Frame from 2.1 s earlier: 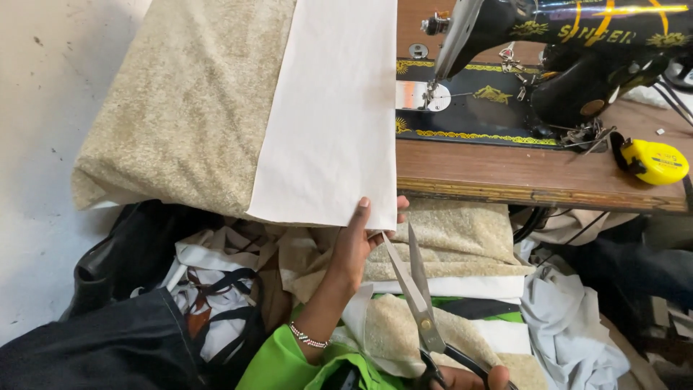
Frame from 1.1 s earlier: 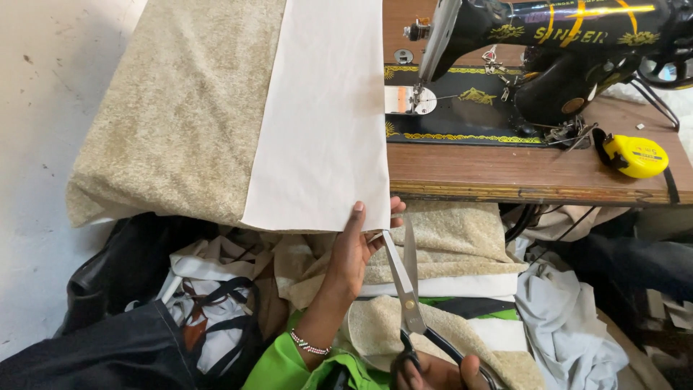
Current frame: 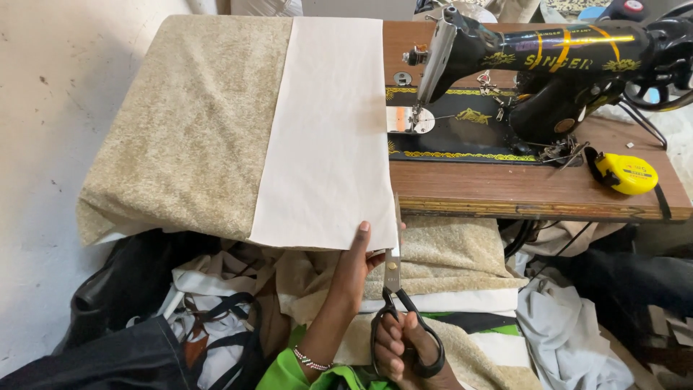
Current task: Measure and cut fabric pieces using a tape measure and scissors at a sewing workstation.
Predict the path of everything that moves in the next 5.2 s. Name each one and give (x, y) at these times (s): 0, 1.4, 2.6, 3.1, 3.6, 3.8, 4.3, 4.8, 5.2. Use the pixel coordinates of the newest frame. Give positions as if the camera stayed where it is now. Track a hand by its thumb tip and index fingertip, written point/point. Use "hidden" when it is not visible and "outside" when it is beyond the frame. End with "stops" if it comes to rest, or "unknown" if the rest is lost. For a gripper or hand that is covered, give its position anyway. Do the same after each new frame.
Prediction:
black-handled tailor scissors: (393, 271) (514, 148) (534, 149) stops
large beige fabric with white backing: (222, 130) (222, 142) (192, 149) (182, 149) (225, 167) (222, 154) (220, 135) stops
beige fabric strip with white backing: (329, 135) (330, 155) (332, 173) (328, 173) (324, 160) (330, 138) (354, 148) stops
left hand: (366, 224)/(392, 216) (356, 257)/(396, 267) (307, 21)/(284, 25) (303, 27)/(274, 25) (298, 61)/(275, 49) (281, 99)/(266, 79) (394, 127)/(385, 96) (411, 38)/(397, 21) (406, 140)/(394, 101)
right hand: (412, 308)/(396, 333) (502, 202)/(520, 170) unknown

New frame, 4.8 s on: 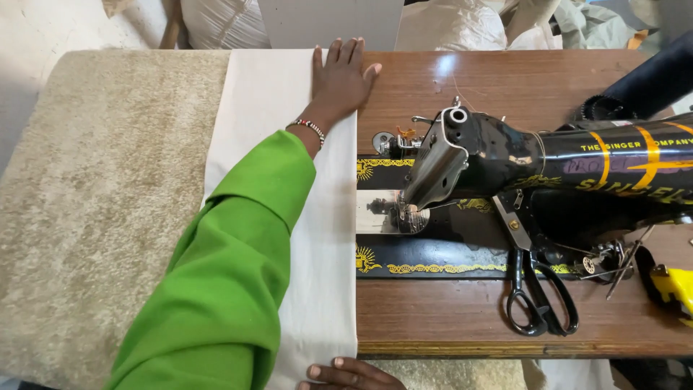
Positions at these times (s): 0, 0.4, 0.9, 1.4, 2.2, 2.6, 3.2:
left hand: (377, 62)/(361, 37) (369, 207)/(354, 152) (280, 231)/(239, 190) (294, 184)/(261, 146) (235, 294)/(184, 262) outside (344, 119)/(311, 83)
right hand: outside/(299, 389) outside/(307, 386) outside outside/(319, 384) outside outside outside

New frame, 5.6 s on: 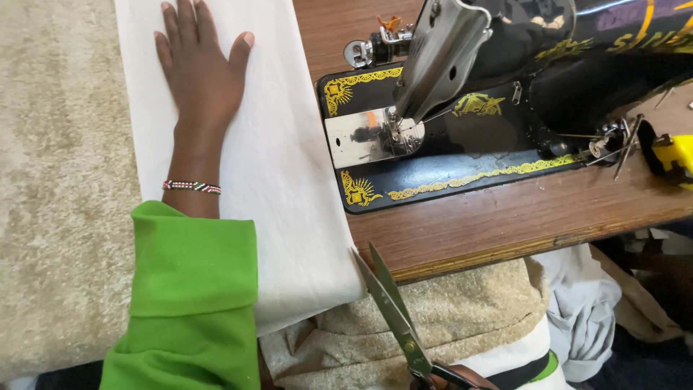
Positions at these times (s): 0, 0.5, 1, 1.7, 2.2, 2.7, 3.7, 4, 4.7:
black-handled tailor scissors: hidden hidden (374, 318) (353, 264) (329, 212) (317, 142) (292, 36) (294, 22) (310, 193)
large beige fabric with white backing: (70, 184) (70, 184) (70, 184) (70, 184) (70, 184) (70, 184) (70, 184) (70, 184) (45, 192)
beige fabric strip with white backing: (265, 168) (265, 168) (265, 168) (265, 168) (265, 168) (265, 168) (265, 168) (265, 168) (235, 153)
left hand: (245, 34)/(194, 0) (249, 32)/outside (249, 34)/(198, 1) (248, 30)/(195, 1) (249, 30)/outside (252, 29)/outside (250, 30)/outside (213, 14)/(198, 8) (194, 183)/(144, 150)

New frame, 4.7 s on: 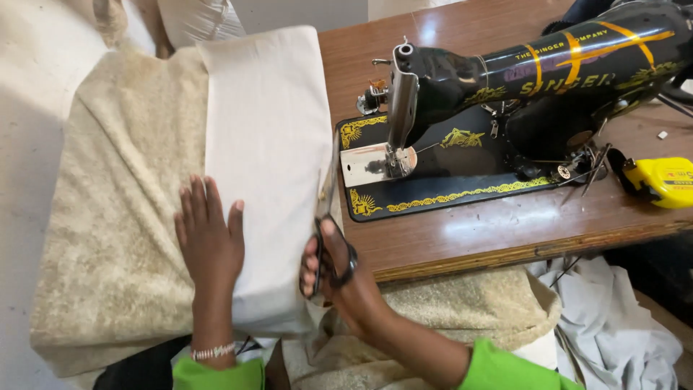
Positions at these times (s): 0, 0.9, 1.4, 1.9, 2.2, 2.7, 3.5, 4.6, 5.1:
black-handled tailor scissors: (324, 208) (354, 271) (348, 242) (344, 180) (336, 152) (337, 109) (494, 193) (499, 185) (499, 185)
beige fabric strip with white backing: (271, 179) (295, 181) (295, 181) (295, 181) (295, 181) (295, 181) (300, 234) (494, 307) (426, 322)
left hand: (239, 204)/(207, 179) (262, 106)/(243, 86) (266, 107)/(246, 87) (268, 105)/(246, 85) (268, 102)/(246, 86) (269, 104)/(246, 88) (240, 126)/(238, 121) (334, 325)/(330, 286) outside/(352, 352)
right hand: (329, 220)/(312, 252) (388, 319)/(345, 334) (365, 299)/(340, 304) (367, 210)/(333, 230) (354, 169)/(324, 190) (354, 124)/(325, 150) (508, 243)/(518, 211) outside (529, 296)/(524, 277)

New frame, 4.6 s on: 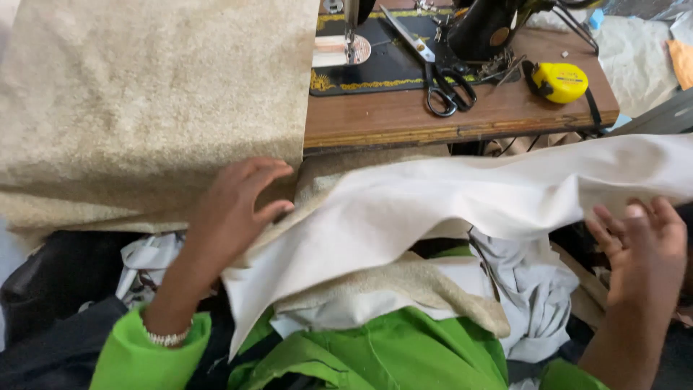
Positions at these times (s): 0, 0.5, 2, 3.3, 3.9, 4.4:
yellow tape measure: (560, 82) (560, 82) (377, 221) (491, 275) (488, 280) (483, 258)
beige fabric strip with white backing: (433, 200) (373, 217) (407, 182) (391, 220) (397, 225) (416, 226)
left hand: (287, 208)/(286, 172) (289, 326)/(304, 258) (346, 217)/(352, 212) (309, 232)/(294, 230) (307, 230)/(310, 226) (312, 242)/(316, 243)
right hand: (637, 212)/(630, 194) (466, 208)/(464, 191) (388, 214)/(365, 217) (462, 262)/(452, 271) (457, 258)/(462, 281) (454, 262)/(440, 266)

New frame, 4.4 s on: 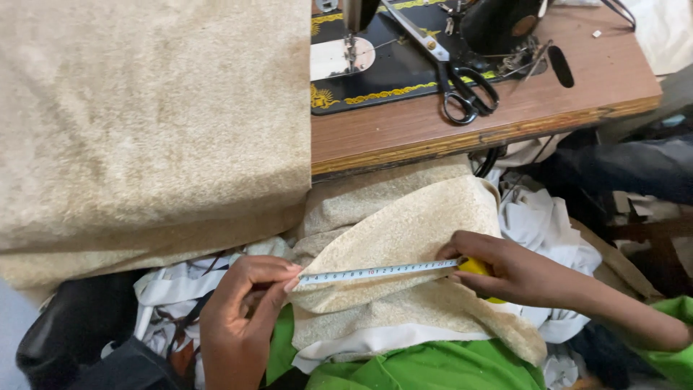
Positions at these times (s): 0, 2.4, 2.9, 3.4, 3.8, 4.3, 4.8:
yellow tape measure: (479, 277) (549, 228) (533, 233) (536, 232) stops
beige fabric strip with white backing: (406, 244) (322, 290) (318, 294) (318, 293) (331, 292) (354, 290) (352, 287)
left hand: (294, 278)/(299, 279) (93, 306)/(103, 300) unknown
right hand: (450, 274)/(436, 276) (509, 217)/(505, 225) (500, 218)/(497, 220) (500, 220)/(497, 221) (505, 222)/(508, 224) (506, 217)/(511, 220) (502, 214)/(502, 217)

